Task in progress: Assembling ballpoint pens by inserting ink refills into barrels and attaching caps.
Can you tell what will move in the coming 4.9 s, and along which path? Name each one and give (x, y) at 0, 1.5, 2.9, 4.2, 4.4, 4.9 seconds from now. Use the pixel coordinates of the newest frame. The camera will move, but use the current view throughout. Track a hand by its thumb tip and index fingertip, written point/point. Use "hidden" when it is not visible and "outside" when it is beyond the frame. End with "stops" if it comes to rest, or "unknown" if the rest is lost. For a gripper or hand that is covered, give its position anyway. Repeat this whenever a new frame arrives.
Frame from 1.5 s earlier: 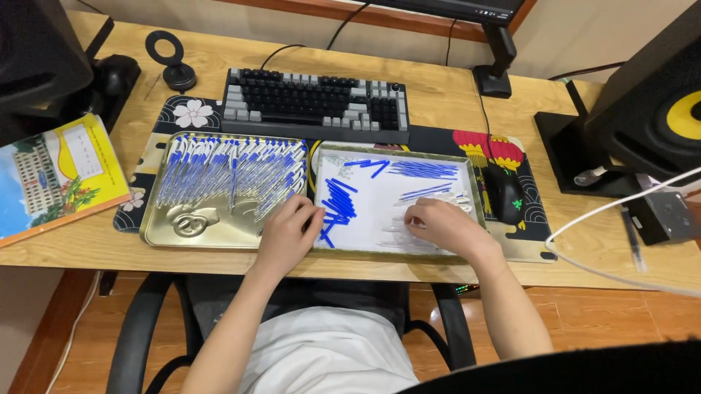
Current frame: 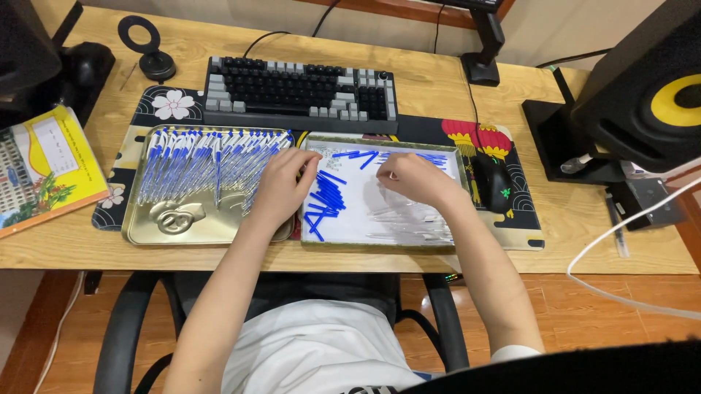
clear pen barrel with white clip: hidden (292, 149) (264, 155) (321, 168) (316, 156) (320, 164)
left hand: (318, 162)/(321, 162) (263, 143)/(275, 148) (280, 147)/(268, 152) (312, 179)/(316, 163) (298, 174)/(300, 164) (302, 176)/(305, 167)
right hand: (384, 182)/(383, 183) (336, 172)/(330, 165) (341, 168)/(336, 166) (342, 172)/(339, 156) (356, 172)/(352, 149) (363, 153)/(370, 132)

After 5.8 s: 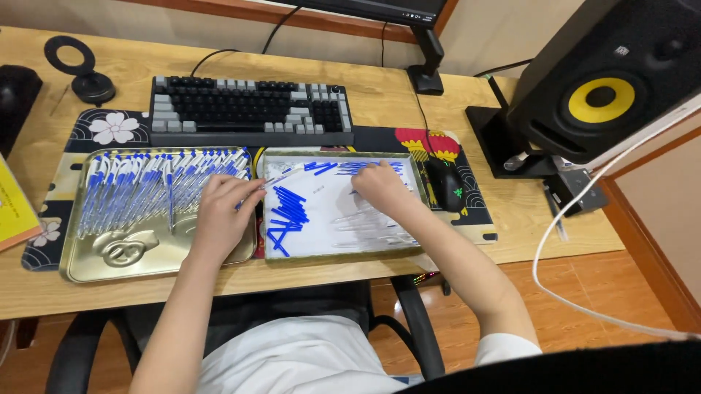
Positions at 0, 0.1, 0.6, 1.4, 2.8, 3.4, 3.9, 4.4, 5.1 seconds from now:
clear pen barrel with white clip: (274, 181) (276, 179) (269, 181) (272, 180) (268, 179) (270, 178) (274, 182) (274, 184) (292, 195)
thin blue ink refill: (356, 192) (355, 190) (346, 138) (372, 146) (273, 177) hidden hidden hidden hidden
blue pen push cap: (325, 169) (325, 169) (325, 169) (325, 169) hidden (313, 165) (308, 174) (305, 178) (323, 190)
right hand: (367, 191)/(362, 188) (366, 189)/(361, 186) (352, 155)/(349, 142) (356, 156)/(351, 151) (326, 167)/(322, 167) (318, 174)/(315, 162) (318, 178)/(314, 169) (312, 181)/(303, 174) (337, 172)/(339, 133)

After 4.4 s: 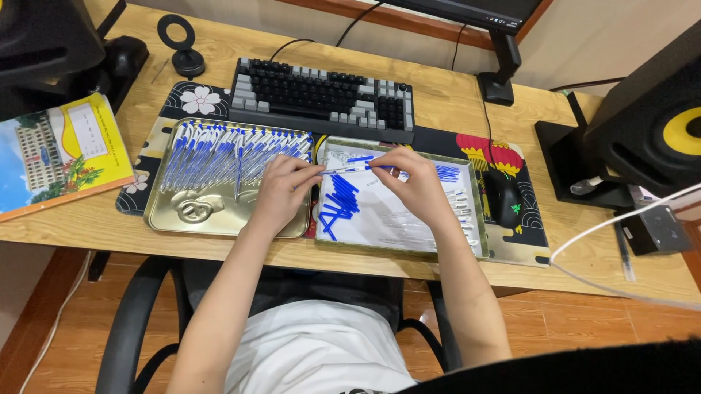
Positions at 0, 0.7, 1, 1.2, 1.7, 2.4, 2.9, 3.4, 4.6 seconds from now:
clear pen barrel with white clip: (338, 170) (355, 182) (353, 194) (355, 185) (347, 180) (346, 179) (346, 178) (353, 181) (342, 184)
blue pen push cap: (369, 167) (387, 182) (381, 182) (376, 182) (369, 177) (366, 178) (365, 173) (375, 176) (383, 186)
left hand: (321, 179)/(323, 171) (328, 186)/(334, 179) (330, 203)/(348, 188) (317, 206)/(344, 183) (310, 206)/(336, 178) (314, 204)/(342, 175) (312, 201)/(336, 175) (318, 203)/(345, 176) (314, 184)/(316, 171)
right hand: (375, 171)/(369, 163) (405, 165)/(410, 128) (377, 180)/(392, 141) (400, 176)/(397, 148) (384, 201)/(375, 177) (363, 206)/(361, 179) (366, 210)/(371, 171) (359, 210)/(350, 203) (384, 191)/(381, 182)

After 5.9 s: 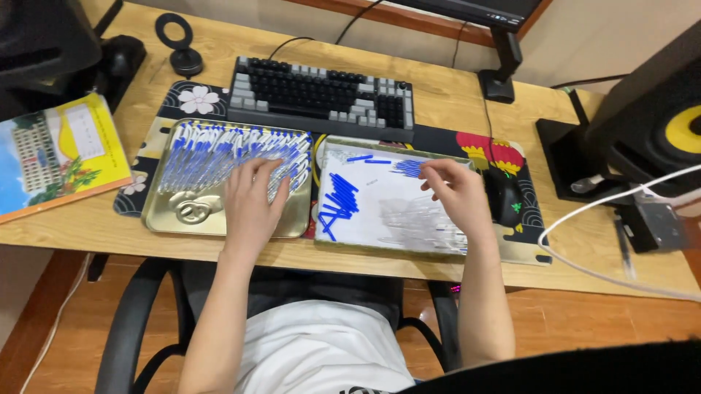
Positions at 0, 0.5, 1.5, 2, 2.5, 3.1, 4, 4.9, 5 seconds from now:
clear pen barrel with white clip: hidden hidden (355, 191) (308, 161) (310, 162) (312, 184) (351, 186) (346, 174) (345, 173)
left hand: (287, 181)/(280, 164) (327, 186)/(328, 181) (335, 191)/(339, 178) (307, 171)/(313, 164) (312, 171)/(318, 157) (328, 185)/(322, 180) (340, 191)/(344, 175) (324, 179)/(328, 172) (324, 179)/(328, 172)
right hand: (425, 173)/(422, 168) (436, 209)/(431, 200) (354, 197)/(353, 184) (361, 186)/(354, 179) (371, 188)/(362, 180) (382, 180)/(375, 173) (377, 189)/(375, 178) (386, 168)/(397, 142) (383, 170)/(394, 144)

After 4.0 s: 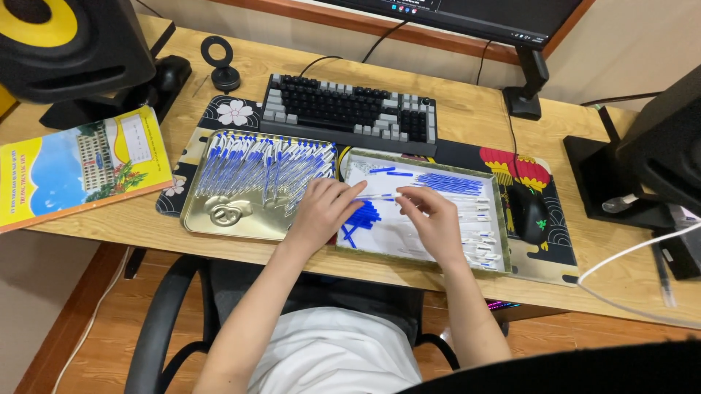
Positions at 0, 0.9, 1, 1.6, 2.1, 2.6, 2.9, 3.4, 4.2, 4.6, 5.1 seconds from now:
clear pen barrel with white clip: (372, 197) (368, 186) (367, 185) (366, 187) (357, 181) stops
thin blue ink refill: hidden hidden hidden hidden hidden (423, 182) (431, 172) (429, 170) (413, 176) (430, 170) (386, 174)
left hand: (362, 202)/(366, 186) (347, 190)/(352, 184) (347, 190)/(351, 184) (347, 190)/(351, 184) (341, 188)/(344, 181) stops
right hand: (398, 202)/(396, 190) (407, 181)/(418, 156) (404, 183)/(416, 159) (402, 186)/(402, 156) (410, 197)/(405, 196) (447, 191)/(441, 189) (443, 184)/(443, 184) (431, 177)/(424, 166) (420, 174)/(412, 181) (436, 168)/(420, 170) (392, 185)/(391, 170)

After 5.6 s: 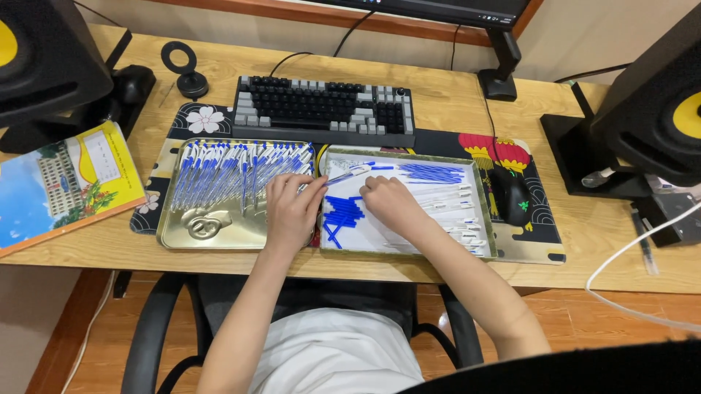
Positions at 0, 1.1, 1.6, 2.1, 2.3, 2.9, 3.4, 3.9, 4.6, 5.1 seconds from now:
clear pen barrel with white clip: (342, 176) (346, 178) (345, 184) (346, 182) (346, 183) (347, 188) (351, 193) (353, 189) (345, 180) (345, 176)
blue pen push cap: (357, 198) (380, 169) (375, 177) (377, 174) (376, 176) (373, 186) (373, 193) (375, 187) (366, 174) (369, 164)
left hand: (325, 187)/(326, 180) (327, 190)/(329, 184) (327, 191)/(330, 184) (327, 190)/(331, 184) (327, 190)/(331, 185) (327, 189)/(331, 184) (332, 192)/(339, 185) (322, 197)/(343, 183) (316, 192)/(336, 179) (315, 193)/(335, 179)
right hand: (370, 199)/(369, 197) (384, 180)/(382, 166) (377, 177)/(373, 171) (378, 180)/(375, 172) (377, 183)/(373, 173) (377, 186)/(366, 179) (358, 207)/(351, 178) (366, 201)/(365, 172) (375, 204)/(372, 171) (371, 199)/(369, 208)

